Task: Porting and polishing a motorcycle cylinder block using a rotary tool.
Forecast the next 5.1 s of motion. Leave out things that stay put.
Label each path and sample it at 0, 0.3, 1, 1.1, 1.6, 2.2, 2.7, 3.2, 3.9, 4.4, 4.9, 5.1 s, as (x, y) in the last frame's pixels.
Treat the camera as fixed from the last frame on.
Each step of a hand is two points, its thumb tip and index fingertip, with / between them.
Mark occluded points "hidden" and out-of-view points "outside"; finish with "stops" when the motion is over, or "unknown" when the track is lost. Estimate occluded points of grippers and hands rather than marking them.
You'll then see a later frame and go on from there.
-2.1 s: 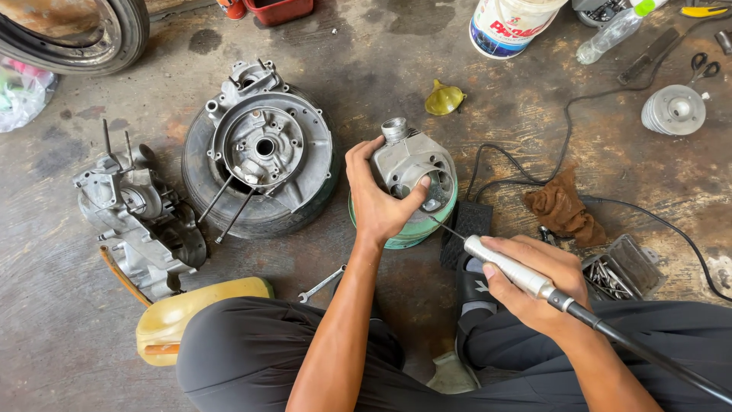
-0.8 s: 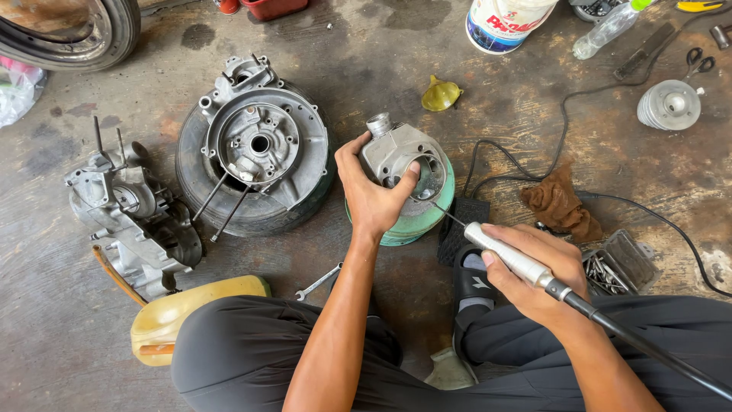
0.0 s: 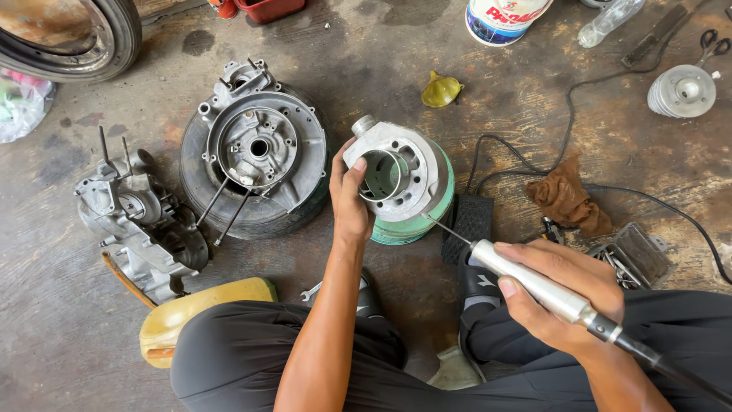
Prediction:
finned aluminium cylinder block: (390, 171) (392, 173) (401, 182) (405, 182) (406, 173) (400, 167) stops
silver flex-shaft rotary tool: (533, 285) (532, 290) (529, 302) (529, 302) (508, 285) (487, 266) (478, 259) (476, 258) (473, 259) stops
left hand: (358, 166)/(358, 141) (359, 172)/(361, 141) (376, 199)/(366, 138) (382, 201)/(371, 139) (402, 191)/(374, 132) (403, 185)/(369, 129) stops
right hand: (505, 287)/(506, 245) (502, 290)/(506, 250) (499, 306)/(500, 265) (499, 308)/(500, 268) (483, 292)/(481, 251) (467, 273)/(464, 235) (463, 260)/(452, 235) (459, 260)/(450, 235) stops

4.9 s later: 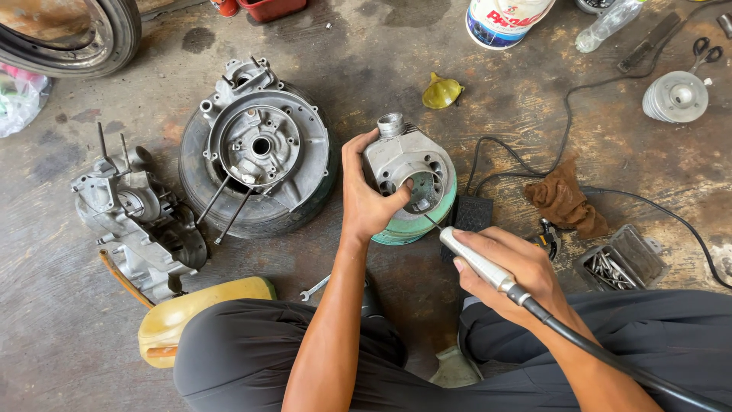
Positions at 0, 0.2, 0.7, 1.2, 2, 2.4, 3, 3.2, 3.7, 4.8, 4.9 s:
silver flex-shaft rotary tool: (478, 261) (477, 260) (475, 260) (472, 259) (470, 256) (467, 254) (466, 252) (466, 251) (495, 266) (507, 280) (507, 280)
right hand: (464, 262)/(455, 237) (462, 262)/(453, 237) (461, 261)/(452, 235) (455, 260)/(450, 236) (450, 258)/(447, 232) (447, 255)/(444, 230) (449, 252)/(445, 226) (450, 251)/(445, 226) (474, 268)/(468, 240) (485, 285)/(485, 246) (484, 284)/(484, 246)

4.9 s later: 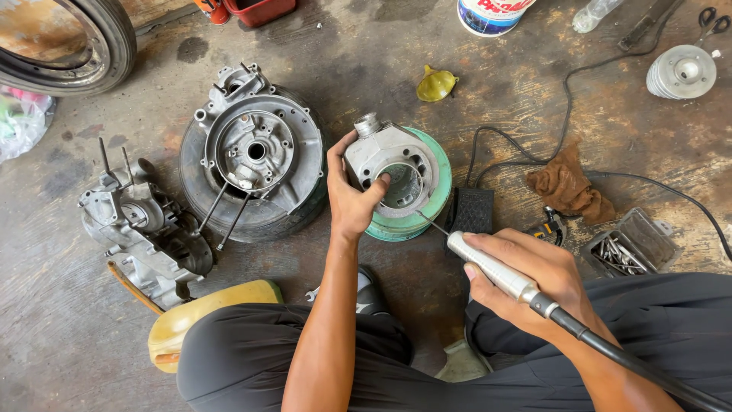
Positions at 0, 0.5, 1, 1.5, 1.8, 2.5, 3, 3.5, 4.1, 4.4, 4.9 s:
silver flex-shaft rotary tool: (494, 268) (472, 256) (459, 246) (452, 241) (454, 241) (463, 239) (457, 241) (459, 245) (471, 252) (453, 237) (451, 237)
left hand: (384, 181)/(356, 135) (397, 180)/(361, 131) (402, 180)/(364, 131) (402, 180)/(364, 132) (401, 179)/(362, 131) (400, 178)/(362, 130) (397, 177)/(360, 130) stops
right hand: (472, 273)/(470, 235) (454, 260)/(450, 233) (441, 250)/(438, 224) (434, 245)/(431, 220) (438, 246)/(432, 221) (445, 241)/(442, 216) (438, 244)/(434, 219) (441, 252)/(436, 226) (451, 254)/(446, 229) (436, 243)/(433, 217) (436, 245)/(432, 218)

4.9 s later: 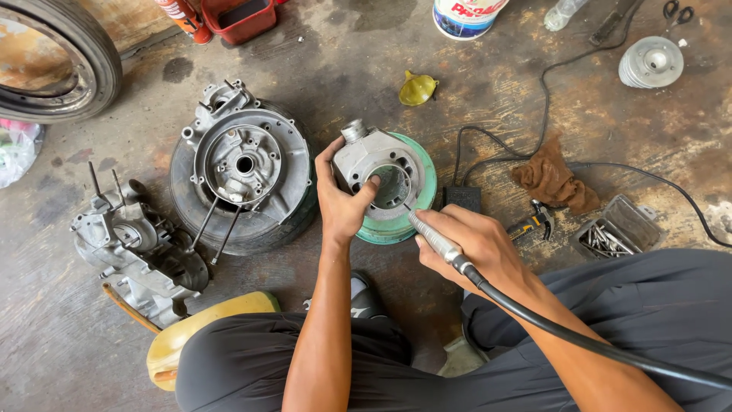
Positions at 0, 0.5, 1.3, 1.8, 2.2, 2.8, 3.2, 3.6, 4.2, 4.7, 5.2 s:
finned aluminium cylinder block: (376, 173) (378, 175) (378, 179) (375, 177) (377, 178) (361, 176) (364, 176) (369, 178) (374, 179) stops
silver flex-shaft rotary tool: (436, 237) (445, 246) (447, 252) (542, 267) (530, 271) (522, 284) (491, 278) (471, 267) (453, 253) (437, 247) (438, 249)
left hand: (379, 181)/(343, 138) (390, 194)/(346, 144) (386, 197)/(344, 150) (390, 205)/(334, 159) (388, 217)/(325, 172) (366, 203)/(308, 163) (351, 187)/(317, 156) (364, 189)/(327, 154) (381, 188)/(339, 153) (384, 189)/(342, 152) (386, 191)/(345, 152)
right hand: (421, 245)/(416, 220) (428, 251)/(422, 226) (434, 256)/(424, 230) (522, 270)/(517, 237) (508, 273)/(503, 247) (496, 286)/(498, 249) (464, 279)/(464, 245) (450, 274)/(446, 236) (434, 254)/(429, 235) (421, 253)/(417, 232) (421, 256)/(417, 232)

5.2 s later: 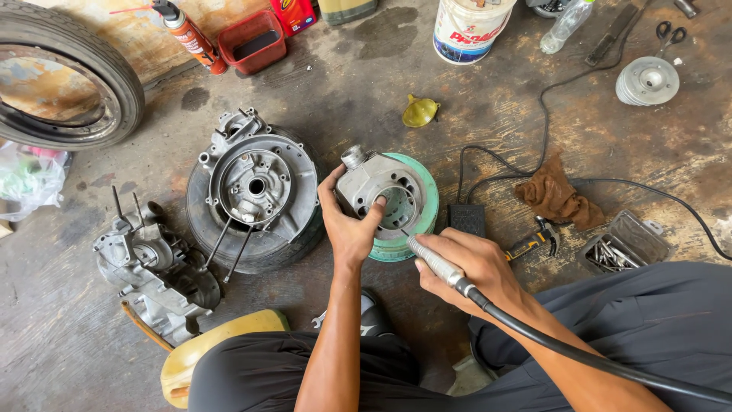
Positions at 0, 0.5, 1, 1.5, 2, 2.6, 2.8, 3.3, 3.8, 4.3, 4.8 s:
silver flex-shaft rotary tool: (436, 260) (438, 257) (438, 264) (435, 270) (438, 267) (437, 267) (438, 269) (439, 270) (498, 296) (499, 302) (507, 273)
left hand: (385, 204)/(345, 168) (385, 205)/(345, 168) (385, 205)/(343, 168) (388, 209)/(346, 168) (385, 206)/(341, 169) (381, 206)/(340, 171) (379, 204)/(339, 171) (384, 204)/(343, 170) (354, 209)/(334, 174) (347, 219)/(337, 173) (363, 201)/(329, 180)
right hand: (419, 267)/(415, 243) (424, 266)/(419, 241) (422, 270)/(418, 246) (420, 274)/(415, 249) (420, 274)/(417, 246) (422, 273)/(418, 248) (422, 274)/(418, 249) (423, 273)/(421, 249) (473, 298)/(471, 261) (474, 302)/(475, 268) (482, 274)/(486, 241)

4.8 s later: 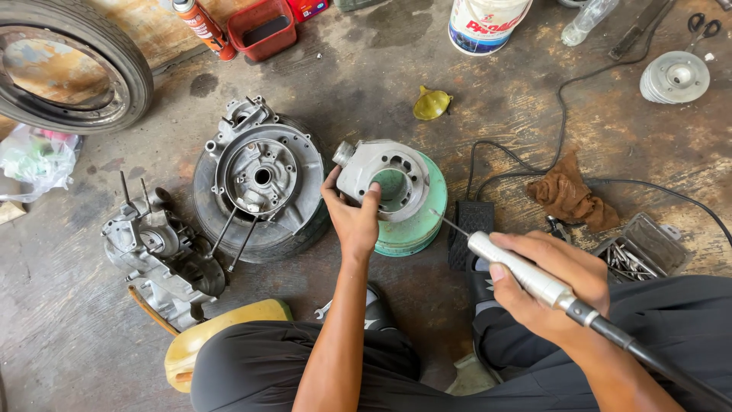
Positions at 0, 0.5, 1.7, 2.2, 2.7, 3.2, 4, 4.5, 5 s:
finned aluminium cylinder block: (383, 179) (383, 172) (375, 174) (375, 181) (375, 184) (376, 185) (371, 191) stops
silver flex-shaft rotary tool: (520, 270) (521, 255) (492, 251) (488, 257) (481, 260) (481, 261) (468, 269) (464, 266) (460, 264)
left hand: (373, 190)/(338, 168) (384, 190)/(325, 157) (371, 194)/(321, 156) (373, 208)/(325, 181) (389, 231)/(333, 162) (396, 215)/(331, 169) (362, 195)/(347, 165) stops
right hand: (493, 270)/(500, 236) (495, 257)/(501, 221) (472, 247)/(468, 223) (469, 261)/(470, 226) (465, 267)/(463, 231) (466, 267)/(464, 232) (454, 274)/(452, 239) (448, 271)/(447, 237) (445, 268)/(444, 234)

